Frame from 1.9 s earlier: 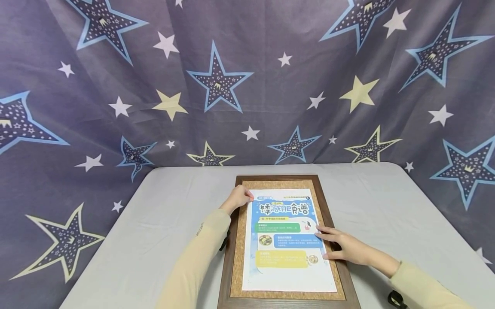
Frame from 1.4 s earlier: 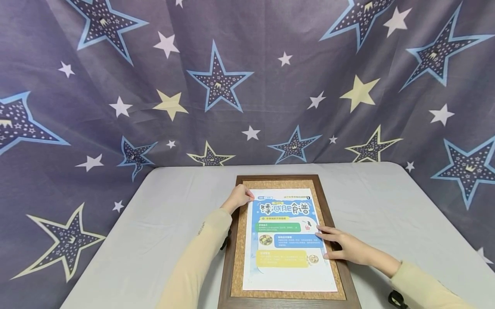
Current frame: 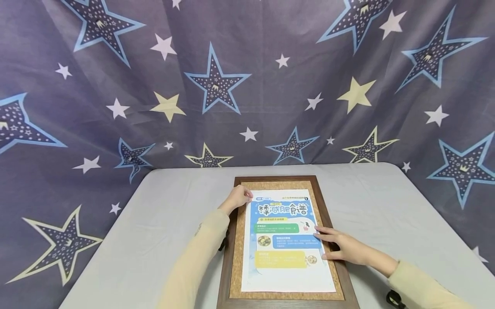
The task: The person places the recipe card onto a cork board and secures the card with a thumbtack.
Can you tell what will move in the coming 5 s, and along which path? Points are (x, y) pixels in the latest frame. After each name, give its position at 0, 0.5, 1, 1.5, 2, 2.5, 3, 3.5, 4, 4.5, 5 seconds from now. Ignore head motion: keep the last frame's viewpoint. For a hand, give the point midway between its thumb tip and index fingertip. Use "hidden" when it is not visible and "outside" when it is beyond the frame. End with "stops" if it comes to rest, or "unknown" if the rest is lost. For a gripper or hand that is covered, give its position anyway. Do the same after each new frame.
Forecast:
left hand: (247, 198) (246, 203) (236, 208) (219, 213) (207, 218) (200, 220) stops

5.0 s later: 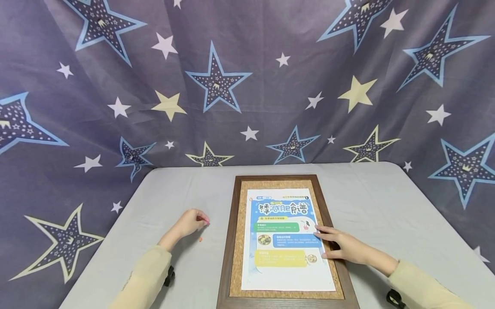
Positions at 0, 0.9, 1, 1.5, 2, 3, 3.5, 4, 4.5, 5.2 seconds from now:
magenta thumbtack: (207, 223) (220, 228) (222, 228) (233, 232) (246, 241) (277, 256) (293, 263) (308, 270) (319, 278) (324, 282)
left hand: (203, 222) (217, 225) (219, 226) (230, 231) (242, 239) (272, 254) (288, 261) (303, 269) (313, 275) (318, 279)

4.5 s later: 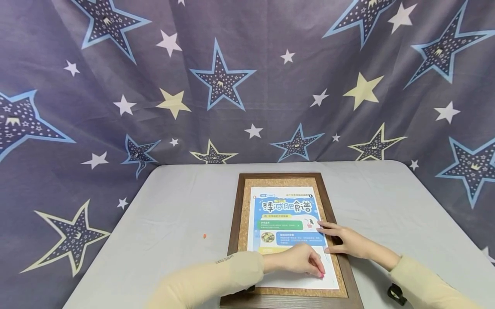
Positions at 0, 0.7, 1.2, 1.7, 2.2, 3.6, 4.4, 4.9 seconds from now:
left hand: (317, 273) (322, 277) (324, 278) (324, 280) (324, 278) (322, 273) (305, 255) (284, 241)

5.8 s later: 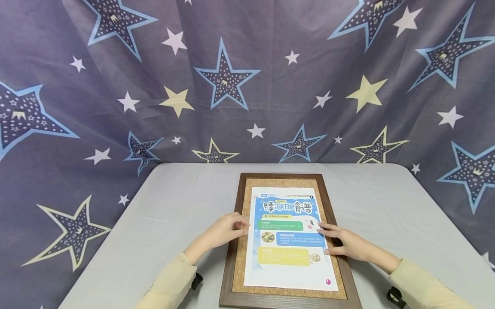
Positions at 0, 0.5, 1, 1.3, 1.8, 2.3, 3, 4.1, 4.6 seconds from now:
orange thumbtack: (205, 234) (205, 234) (205, 234) (205, 234) (205, 234) (205, 235) (206, 235) (230, 249) (240, 257)
left hand: (244, 228) (222, 227) (207, 228) (204, 230) (202, 233) (202, 234) (202, 234) (226, 246) (237, 255)

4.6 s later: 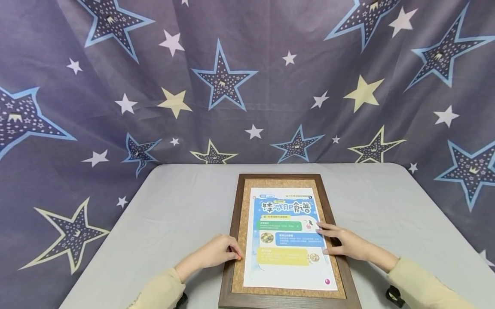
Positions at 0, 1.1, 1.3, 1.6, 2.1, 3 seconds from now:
orange thumbtack: (239, 257) (248, 277) stops
left hand: (236, 256) (244, 276) stops

